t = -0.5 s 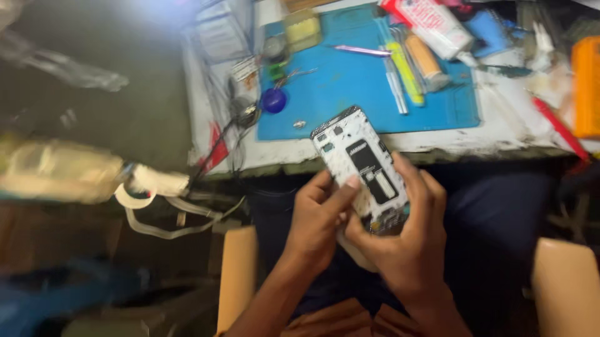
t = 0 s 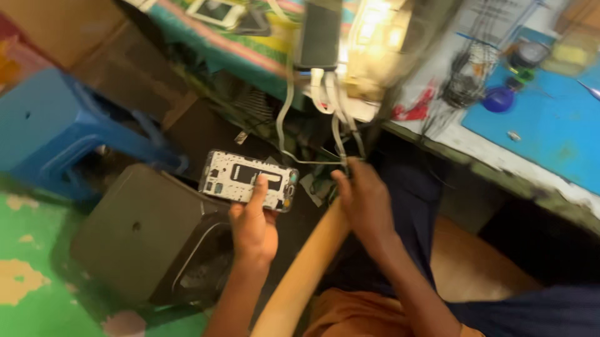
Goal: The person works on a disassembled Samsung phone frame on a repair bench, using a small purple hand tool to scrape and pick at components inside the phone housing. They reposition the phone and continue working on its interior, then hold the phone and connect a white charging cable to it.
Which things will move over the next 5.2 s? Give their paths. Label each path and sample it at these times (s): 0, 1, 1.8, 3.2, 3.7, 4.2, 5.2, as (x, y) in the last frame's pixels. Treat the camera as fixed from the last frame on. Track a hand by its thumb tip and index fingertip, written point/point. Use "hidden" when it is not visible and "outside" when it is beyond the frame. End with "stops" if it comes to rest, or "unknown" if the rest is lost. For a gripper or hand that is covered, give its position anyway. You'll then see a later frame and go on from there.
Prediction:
disassembled Samsung phone frame: (248, 181) (281, 166) (278, 169) (293, 160) stops
white charging cable: (337, 140) (353, 139) (351, 141) (368, 129) stops
left hand: (262, 180)/(259, 173) (291, 164)/(290, 159) (291, 167)/(292, 161) (309, 156)/(306, 154) (309, 155)/(311, 151) stops
right hand: (333, 171)/(347, 154) (328, 158)/(323, 154) (323, 154)/(321, 150) (338, 146)/(337, 148) (335, 149)/(335, 145) (339, 148)/(336, 147) (342, 151)/(338, 152)

